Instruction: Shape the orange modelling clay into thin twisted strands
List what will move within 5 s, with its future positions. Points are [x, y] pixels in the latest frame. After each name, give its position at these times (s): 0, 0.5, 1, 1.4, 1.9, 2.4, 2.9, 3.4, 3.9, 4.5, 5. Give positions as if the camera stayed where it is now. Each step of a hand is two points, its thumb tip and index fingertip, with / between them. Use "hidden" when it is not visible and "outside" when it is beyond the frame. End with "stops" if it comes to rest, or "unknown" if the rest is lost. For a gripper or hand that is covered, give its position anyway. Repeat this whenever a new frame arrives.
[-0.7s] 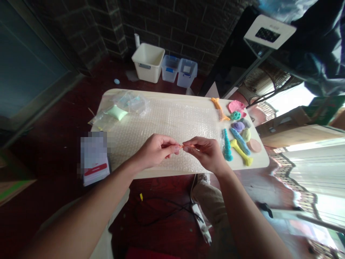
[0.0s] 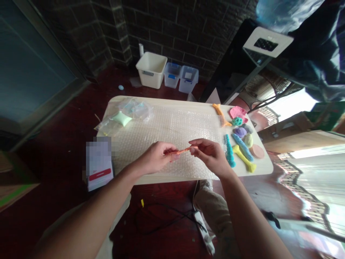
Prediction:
orange modelling clay: [181, 152] [182, 152] [173, 154] [169, 156] [169, 155] [171, 154] [166, 155] [166, 154] [164, 147] [157, 130] [162, 129]
left hand: [179, 156]/[177, 160] [181, 156]/[180, 161] [179, 155]/[173, 165] [174, 156]/[173, 162] [172, 154]/[171, 162] [170, 157]/[169, 162] [171, 161]/[171, 153] [170, 157]/[168, 158] [167, 151]/[163, 152] [150, 118]/[154, 126] [153, 113]/[155, 117]
right hand: [190, 151]/[188, 145] [183, 155]/[182, 154] [181, 154]/[179, 152] [178, 156]/[177, 155] [175, 156]/[174, 156] [182, 148]/[181, 148] [176, 151]/[177, 155] [173, 153]/[172, 155] [169, 153]/[168, 147] [158, 142]/[164, 153] [166, 147]/[165, 150]

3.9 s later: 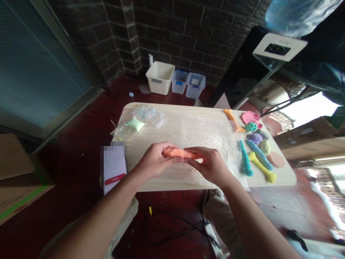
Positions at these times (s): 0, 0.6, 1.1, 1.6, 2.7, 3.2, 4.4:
orange modelling clay: [180, 153] [174, 137] [177, 135] [168, 138] [192, 162] [183, 161] hidden
left hand: [182, 158]/[177, 159] [169, 124]/[171, 132] [170, 120]/[171, 123] [161, 127]/[161, 127] [199, 139]/[197, 146] [196, 135]/[188, 148] [212, 149]/[212, 148]
right hand: [185, 160]/[183, 153] [175, 149]/[179, 160] [183, 154]/[180, 156] [207, 153]/[205, 153] [200, 152]/[196, 150] [197, 148]/[196, 138] [224, 135]/[190, 138]

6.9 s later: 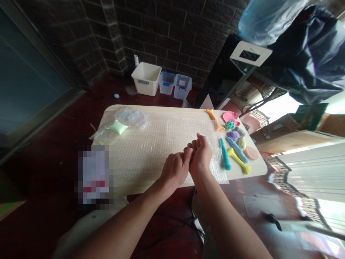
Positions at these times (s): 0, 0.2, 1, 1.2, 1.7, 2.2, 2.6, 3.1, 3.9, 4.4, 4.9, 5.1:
orange modelling clay: [189, 152] [194, 150] [184, 144] [182, 144] [185, 151] [180, 158] [183, 155] [191, 153] [186, 152] [180, 156] [188, 152] [189, 153]
left hand: [191, 149]/[191, 165] [188, 147]/[191, 159] [181, 138]/[179, 140] [183, 142]/[180, 140] [187, 147]/[189, 146] [181, 148]/[188, 143] [190, 156]/[184, 164] [191, 154]/[184, 165] [185, 147]/[181, 163] [183, 145]/[184, 164] [188, 152]/[185, 163] [187, 152]/[183, 164]
right hand: [197, 134]/[202, 150] [200, 131]/[200, 144] [193, 135]/[190, 136] [183, 150]/[182, 139] [176, 152]/[174, 143] [187, 140]/[180, 149] [187, 141]/[195, 157] [192, 138]/[195, 156] [197, 136]/[197, 155] [192, 141]/[195, 156] [190, 141]/[191, 158] [192, 141]/[192, 155]

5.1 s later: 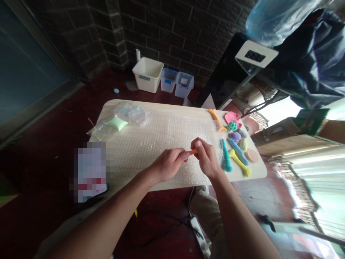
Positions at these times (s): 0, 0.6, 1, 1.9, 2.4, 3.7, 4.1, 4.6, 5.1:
orange modelling clay: [191, 153] [178, 162] [178, 162] [179, 153] [177, 153] [168, 151] [168, 151] [170, 152] [171, 154]
left hand: [190, 151]/[185, 164] [189, 148]/[185, 163] [189, 149]/[185, 163] [189, 152]/[185, 161] [188, 152]/[186, 159] [179, 150]/[181, 150] [179, 150]/[180, 150] [180, 152]/[180, 145] [181, 153]/[181, 147]
right hand: [195, 141]/[194, 155] [197, 138]/[199, 157] [195, 139]/[196, 157] [190, 142]/[194, 156] [191, 143]/[195, 157] [182, 150]/[183, 148] stops

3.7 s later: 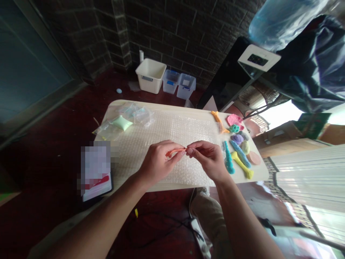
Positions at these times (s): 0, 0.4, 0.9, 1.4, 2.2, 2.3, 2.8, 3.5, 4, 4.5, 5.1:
orange modelling clay: [174, 152] [173, 152] [175, 153] [176, 155] [172, 150] [172, 149] [172, 150] [173, 150] [172, 152] [188, 151] [189, 152]

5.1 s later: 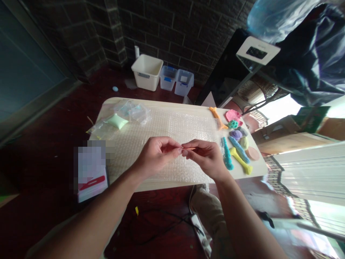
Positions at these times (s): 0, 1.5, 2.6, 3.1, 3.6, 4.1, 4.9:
left hand: [184, 150]/[184, 150] [184, 151]/[184, 155] [191, 155]/[190, 159] [193, 154]/[193, 155] stops
right hand: [183, 153]/[182, 148] [185, 154]/[183, 150] [192, 155]/[190, 154] [201, 158]/[198, 154] [203, 159]/[201, 156] [200, 160]/[197, 154] [199, 154]/[196, 155]

